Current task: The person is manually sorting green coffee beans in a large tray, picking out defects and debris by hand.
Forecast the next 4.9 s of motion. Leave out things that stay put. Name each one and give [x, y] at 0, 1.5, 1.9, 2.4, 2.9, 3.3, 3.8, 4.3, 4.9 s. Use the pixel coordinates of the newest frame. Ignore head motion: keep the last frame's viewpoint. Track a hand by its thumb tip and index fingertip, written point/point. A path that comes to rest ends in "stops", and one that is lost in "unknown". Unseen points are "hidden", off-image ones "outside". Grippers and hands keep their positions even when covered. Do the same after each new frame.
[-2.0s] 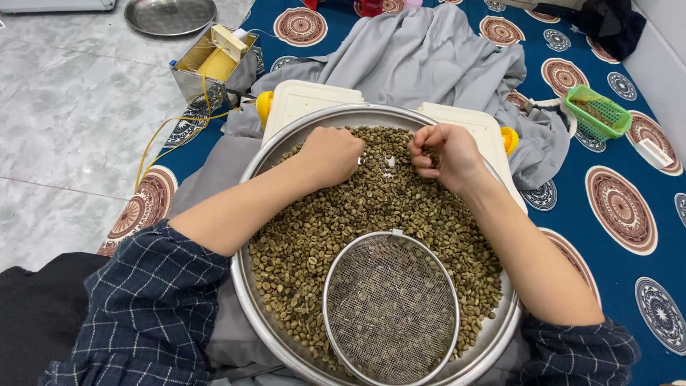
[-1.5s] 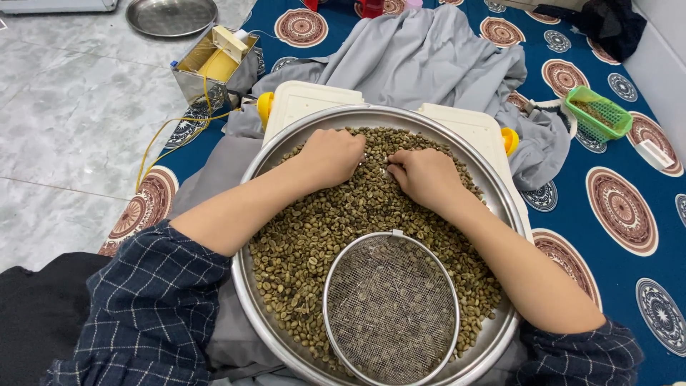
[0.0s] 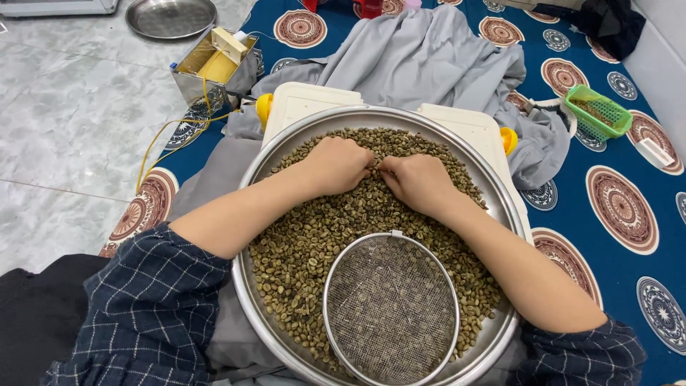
left hand: [363, 168]/[359, 164] [388, 146]/[380, 172] [370, 132]/[369, 151] [354, 136]/[354, 145] [363, 169]/[367, 162] [364, 170]/[367, 168] [362, 172]/[363, 169] [363, 165]/[362, 160] [360, 164]/[363, 165]
right hand: [389, 171]/[385, 170] [389, 152]/[384, 157] [385, 161]/[376, 156] [383, 168]/[382, 166] [414, 132]/[414, 139] [410, 134]/[430, 157] [384, 173]/[380, 170] [397, 162]/[403, 160] [388, 175]/[383, 170]

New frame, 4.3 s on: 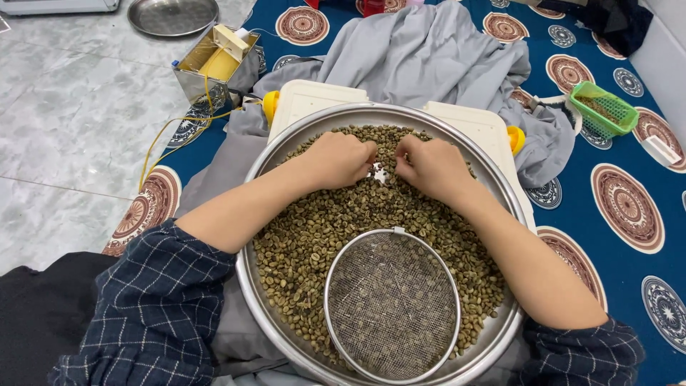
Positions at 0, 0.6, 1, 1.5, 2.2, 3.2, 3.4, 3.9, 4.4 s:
left hand: [365, 163]/[364, 158] [362, 162]/[365, 163] [362, 159]/[360, 155] [367, 152]/[362, 154] [363, 159]/[357, 159] [353, 139]/[354, 151] [356, 140]/[361, 159] [359, 159]/[360, 156] [360, 160]/[360, 158]
right hand: [400, 159]/[405, 157] [390, 173]/[385, 168] [400, 158]/[407, 156] [400, 178]/[397, 172] [408, 156]/[407, 156] [396, 164]/[385, 163] [387, 172]/[379, 163] [413, 132]/[407, 136] [387, 166]/[382, 166]

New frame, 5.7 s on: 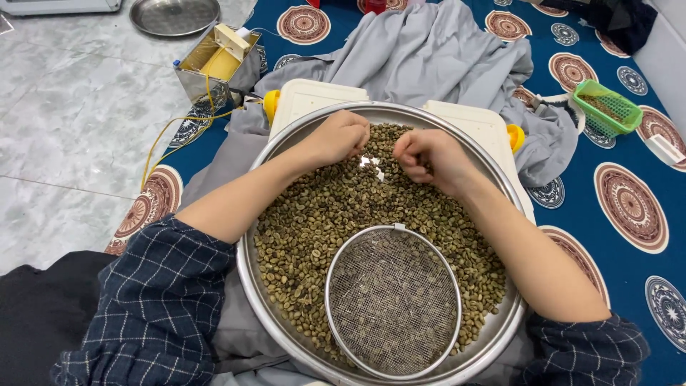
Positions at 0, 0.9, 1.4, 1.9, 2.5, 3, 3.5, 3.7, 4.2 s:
handful of defective coffee beans: [424, 161] hidden hidden hidden [431, 148] hidden hidden hidden hidden
left hand: [359, 139]/[359, 151] [360, 160]/[364, 155] [362, 162]/[363, 161] [360, 159]/[362, 159] [367, 133]/[365, 146] [368, 135]/[363, 152] [364, 160]/[364, 160] stops
right hand: [410, 149]/[396, 152] [399, 148]/[395, 156] [396, 158]/[383, 158] [381, 168]/[381, 165] [430, 132]/[426, 134] [390, 166]/[380, 156] [386, 164]/[383, 161] stops

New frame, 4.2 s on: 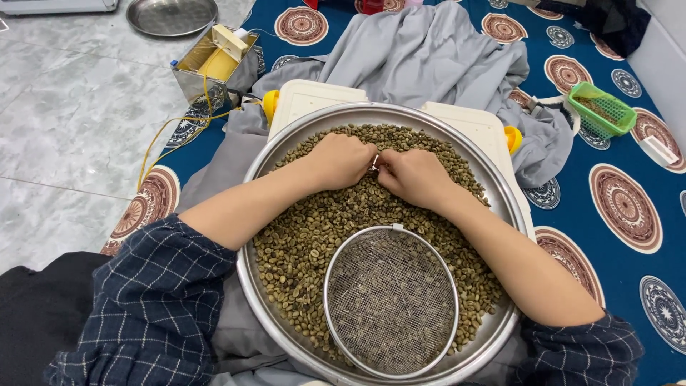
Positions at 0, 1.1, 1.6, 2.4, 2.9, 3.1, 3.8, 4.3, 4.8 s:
handful of defective coffee beans: hidden hidden hidden hidden hidden [429, 163] [436, 156] [440, 150] [430, 153]
left hand: [364, 160]/[365, 155] [387, 125]/[388, 148] [380, 138]/[366, 160] [358, 160]/[368, 151] [368, 130]/[372, 135] [356, 131]/[359, 133] [358, 164]/[365, 163] [364, 163]/[366, 164] [375, 135]/[377, 145]
right hand: [384, 167]/[385, 166] [389, 134]/[383, 157] [386, 170]/[382, 167] [394, 171]/[395, 166] [407, 131]/[408, 151] [413, 119]/[432, 150] [388, 171]/[382, 169] [432, 125]/[429, 131] [422, 136]/[417, 136]

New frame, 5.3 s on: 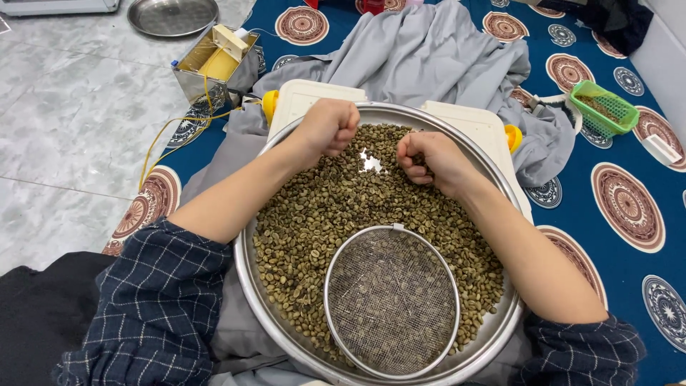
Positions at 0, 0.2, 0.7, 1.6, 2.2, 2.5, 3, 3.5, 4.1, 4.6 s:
handful of defective coffee beans: [419, 161] [421, 161] hidden hidden hidden hidden hidden hidden [457, 142] hidden
left hand: [348, 123]/[351, 126] [367, 150]/[370, 170] [368, 172]/[369, 169] [373, 147]/[367, 151] [351, 131]/[346, 135] [363, 147]/[359, 156] [357, 152]/[352, 159] [366, 146]/[361, 142] [351, 126]/[341, 135] [350, 146]/[349, 149]
right hand: [407, 150]/[400, 153] [408, 151]/[403, 152] [391, 171]/[384, 166] [416, 133]/[415, 140] [385, 161]/[381, 160] [390, 167]/[387, 163] [414, 151]/[414, 150] [412, 157]/[415, 156] [447, 113]/[441, 125] [411, 160]/[412, 164]

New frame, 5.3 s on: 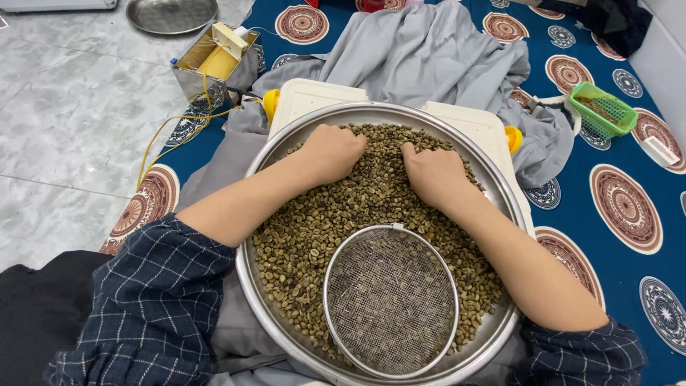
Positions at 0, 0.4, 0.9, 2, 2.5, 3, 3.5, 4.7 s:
handful of defective coffee beans: hidden hidden hidden hidden hidden [373, 201] [380, 279] [381, 276]
left hand: [352, 147]/[353, 142] [350, 122]/[352, 132] [366, 103]/[344, 132] [350, 147]/[356, 132] [360, 134]/[359, 139] [379, 203]/[377, 204] [379, 270]/[412, 290] [350, 139]/[350, 136]
right hand: [415, 161]/[417, 160] [435, 119]/[427, 131] [415, 121]/[417, 155] [411, 144]/[409, 155] [405, 213]/[413, 246] [436, 377]/[374, 351] [460, 225]/[434, 222] [413, 158]/[411, 152]

